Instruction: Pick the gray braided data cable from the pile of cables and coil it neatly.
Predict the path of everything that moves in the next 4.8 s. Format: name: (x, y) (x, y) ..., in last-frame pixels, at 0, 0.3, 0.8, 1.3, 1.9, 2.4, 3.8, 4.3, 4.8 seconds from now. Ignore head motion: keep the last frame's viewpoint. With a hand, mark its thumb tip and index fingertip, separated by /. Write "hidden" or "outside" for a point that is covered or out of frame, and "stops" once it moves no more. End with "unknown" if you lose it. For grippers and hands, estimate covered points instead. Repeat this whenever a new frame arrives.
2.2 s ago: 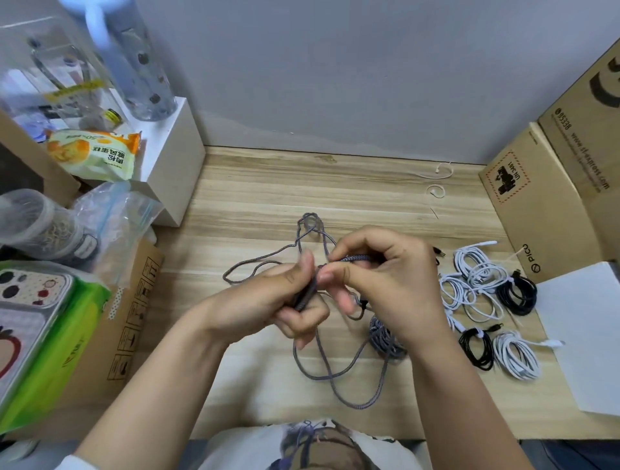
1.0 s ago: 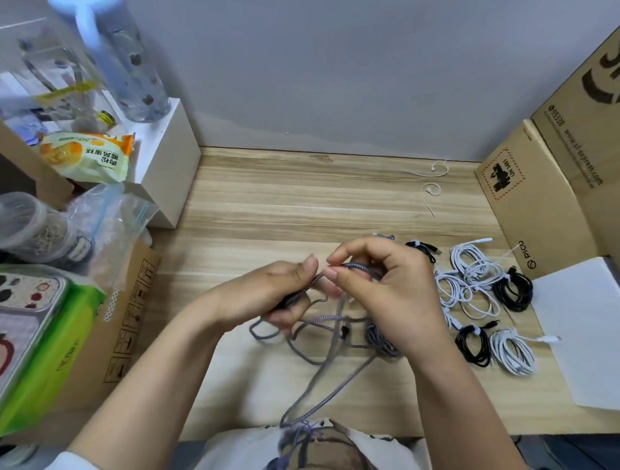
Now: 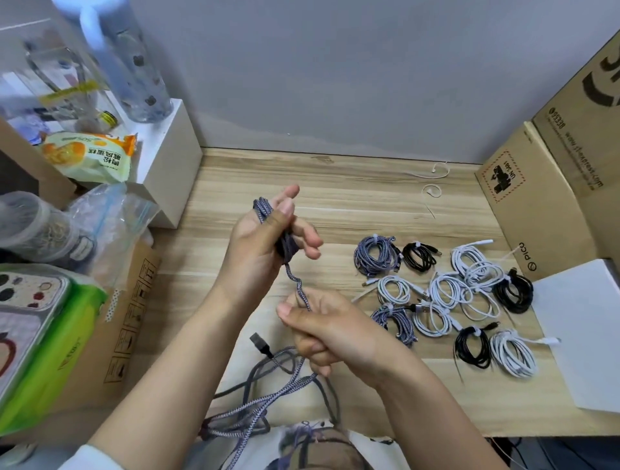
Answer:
gray braided data cable: (283, 242) (282, 231) (281, 295) (274, 217) (275, 284) (257, 260) (232, 241) (239, 246) (228, 252)
left hand: (292, 203)/(297, 187) (315, 236)/(318, 236) (292, 316)/(262, 332) (254, 170)/(263, 160) (307, 297)/(280, 322) (297, 275)/(286, 277) (226, 204)/(248, 234) (261, 224)/(274, 246) (221, 209)/(267, 255)
right hand: (273, 303)/(293, 318) (268, 322)/(280, 339) (324, 264)/(312, 258) (269, 300)/(284, 296) (297, 304)/(299, 276) (348, 329)/(340, 312) (376, 260)/(359, 258) (293, 233)/(293, 235) (395, 215)/(393, 217)

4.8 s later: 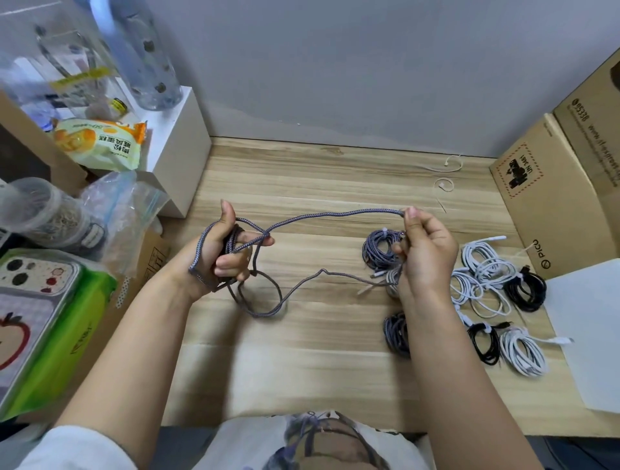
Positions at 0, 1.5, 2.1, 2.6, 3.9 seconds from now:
gray braided data cable: (237, 242) (245, 240) (238, 240) (214, 220) (241, 211)
left hand: (230, 199)/(276, 246) (247, 184)/(245, 211) (240, 185)/(238, 209) (212, 173)/(223, 198) (235, 163)/(239, 191)
right hand: (407, 209)/(405, 211) (262, 336)/(269, 327) (260, 334)/(260, 321) (327, 283)/(328, 284) (315, 311)/(314, 296)

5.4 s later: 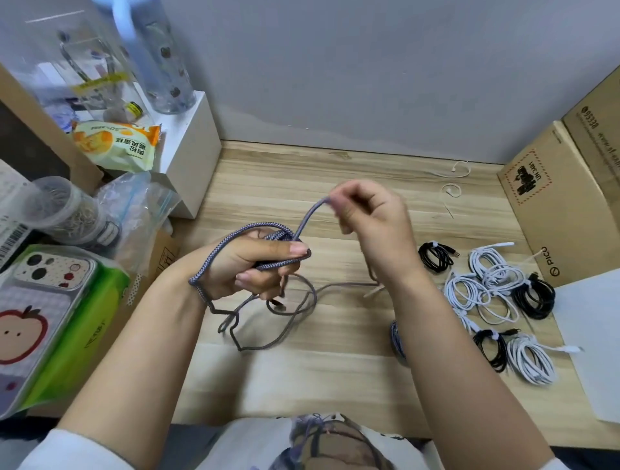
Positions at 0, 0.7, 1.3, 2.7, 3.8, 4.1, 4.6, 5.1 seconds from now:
gray braided data cable: (276, 242) (262, 240) (263, 240) (253, 259) (240, 198) (258, 206) (266, 209) (252, 203)
left hand: (312, 250)/(282, 269) (299, 242)/(273, 263) (292, 240)/(280, 262) (278, 267)/(264, 288) (290, 199)/(274, 202) (299, 219)/(281, 226) (253, 206)/(231, 225) (243, 173)/(246, 160)
right hand: (323, 198)/(328, 203) (315, 192)/(307, 193) (277, 218)/(279, 226) (267, 233)/(260, 217) (245, 305)/(230, 259) (259, 261)/(270, 261) (305, 204)/(305, 221) (271, 300)/(281, 311)

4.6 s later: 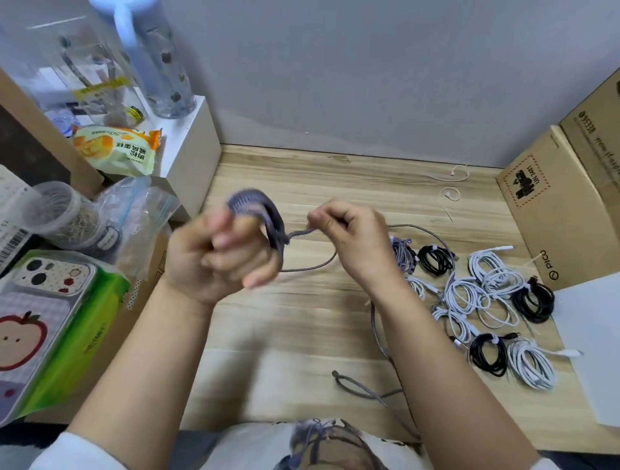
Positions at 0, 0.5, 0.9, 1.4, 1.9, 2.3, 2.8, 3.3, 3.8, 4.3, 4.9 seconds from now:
gray braided data cable: (266, 215) (253, 208) (292, 263) (291, 221) (271, 205) (249, 217) (278, 251) (261, 188) (266, 209) (284, 240) (278, 226)
left hand: (254, 213)/(232, 231) (244, 178)/(246, 165) (309, 224)/(322, 282) (278, 180)/(305, 189) (309, 202)/(329, 225) (280, 218)/(282, 248) (289, 273)/(290, 293) (301, 173)/(296, 154) (304, 213)/(310, 225) (324, 266)/(299, 270) (244, 193)/(245, 219)
right hand: (305, 209)/(305, 226) (272, 305)/(282, 316) (308, 242)/(316, 259) (303, 239)/(318, 251) (281, 282)/(295, 300) (299, 270)/(337, 266) (328, 208)/(336, 231) (288, 261)/(289, 308) (286, 277)/(289, 281) (333, 246)/(357, 234) (354, 224)/(341, 249)

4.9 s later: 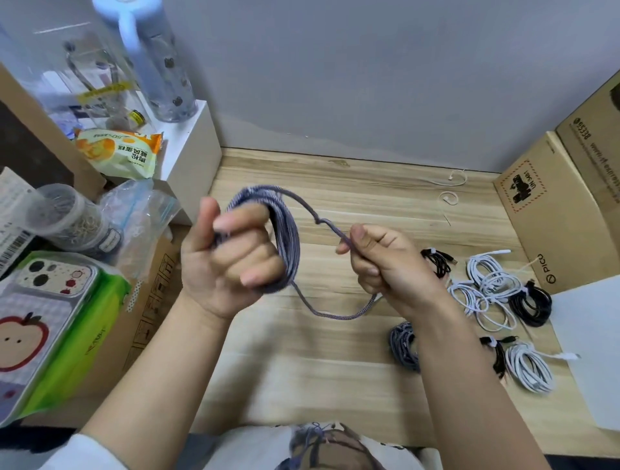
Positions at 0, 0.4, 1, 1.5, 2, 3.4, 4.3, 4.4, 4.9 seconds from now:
gray braided data cable: (279, 228) (251, 203) (306, 241) (290, 219) (281, 215) (265, 202) (310, 270) (300, 255) (277, 210)
left hand: (247, 195)/(248, 221) (269, 180)/(283, 179) (329, 237)/(329, 276) (315, 225)/(335, 217) (318, 224)/(326, 215) (290, 196)/(293, 170) (335, 300)/(335, 313) (317, 272)/(333, 294) (286, 189)/(313, 191)
right hand: (354, 227)/(341, 251) (297, 299)/(296, 311) (337, 241)/(336, 260) (343, 224)/(335, 246) (287, 289)/(304, 315) (277, 297)/(297, 326) (341, 240)/(353, 262) (339, 242)/(339, 276) (281, 294)/(292, 317)

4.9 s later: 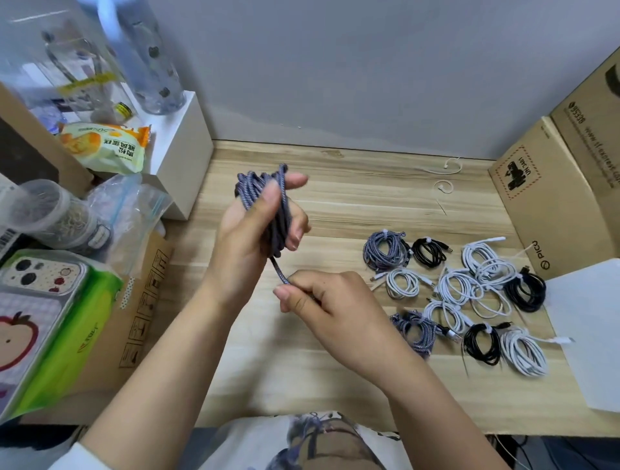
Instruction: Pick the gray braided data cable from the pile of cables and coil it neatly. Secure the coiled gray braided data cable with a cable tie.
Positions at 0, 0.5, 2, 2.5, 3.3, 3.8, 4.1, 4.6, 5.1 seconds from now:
gray braided data cable: (266, 202) (293, 281) (322, 266) (360, 219) (363, 193) (348, 197) (335, 222) (334, 236) (312, 218)
white cable tie: (441, 190) (441, 190) (441, 190) (441, 190) (441, 190) (405, 164) (372, 137) (334, 236) (348, 278)
left hand: (275, 180)/(303, 181) (298, 243)/(314, 305) (305, 210)/(341, 299) (352, 175)/(354, 220) (356, 176)/(356, 189) (340, 179)/(339, 194) (335, 202)/(333, 223) (335, 215)/(334, 234) (321, 220)/(315, 225)
right hand: (273, 286)/(286, 309) (326, 243)/(324, 250) (291, 291)/(309, 220) unknown

